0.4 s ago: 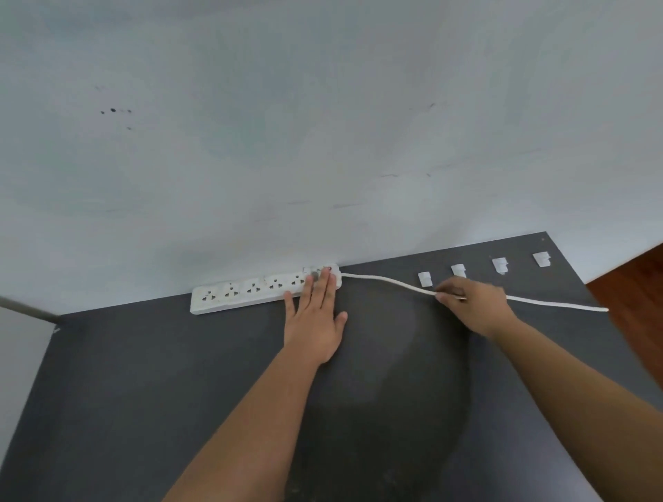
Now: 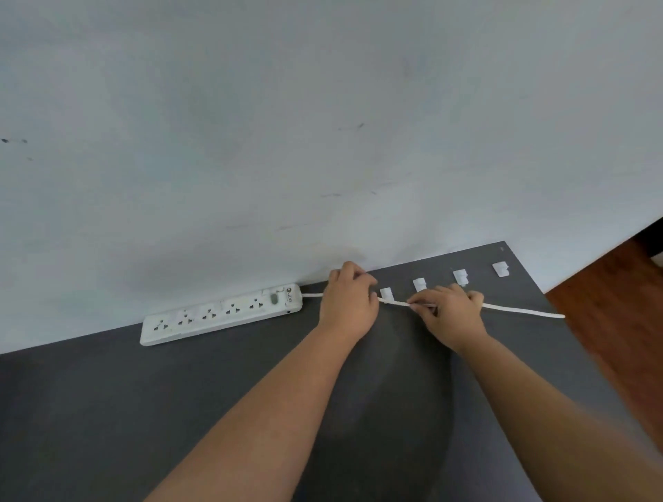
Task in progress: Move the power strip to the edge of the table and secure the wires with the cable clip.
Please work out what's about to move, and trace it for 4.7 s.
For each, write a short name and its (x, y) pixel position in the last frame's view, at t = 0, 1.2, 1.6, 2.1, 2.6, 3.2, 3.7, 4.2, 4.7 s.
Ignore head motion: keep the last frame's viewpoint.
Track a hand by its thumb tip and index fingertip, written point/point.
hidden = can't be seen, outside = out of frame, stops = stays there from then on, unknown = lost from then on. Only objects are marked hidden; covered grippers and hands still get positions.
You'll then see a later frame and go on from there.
white power strip cable: (425, 305) (428, 295) (435, 287) (436, 280) (475, 281) (474, 273) (515, 275) (513, 274) (433, 280)
left hand: (372, 290)/(374, 279) (402, 289)/(399, 271) (423, 276)/(421, 277) (420, 281)/(421, 270) (469, 269)/(463, 272) (467, 266)/(463, 268) (506, 265)/(501, 261) (501, 258)/(495, 260) (493, 267)/(501, 258)
right hand: (414, 301)/(410, 303) (434, 299)/(435, 286) (449, 284)/(443, 278) (453, 285)/(448, 274) (495, 283)/(488, 280) (492, 278)/(486, 273) (524, 279)/(523, 272) (528, 275)/(525, 276) (523, 268)/(521, 267)

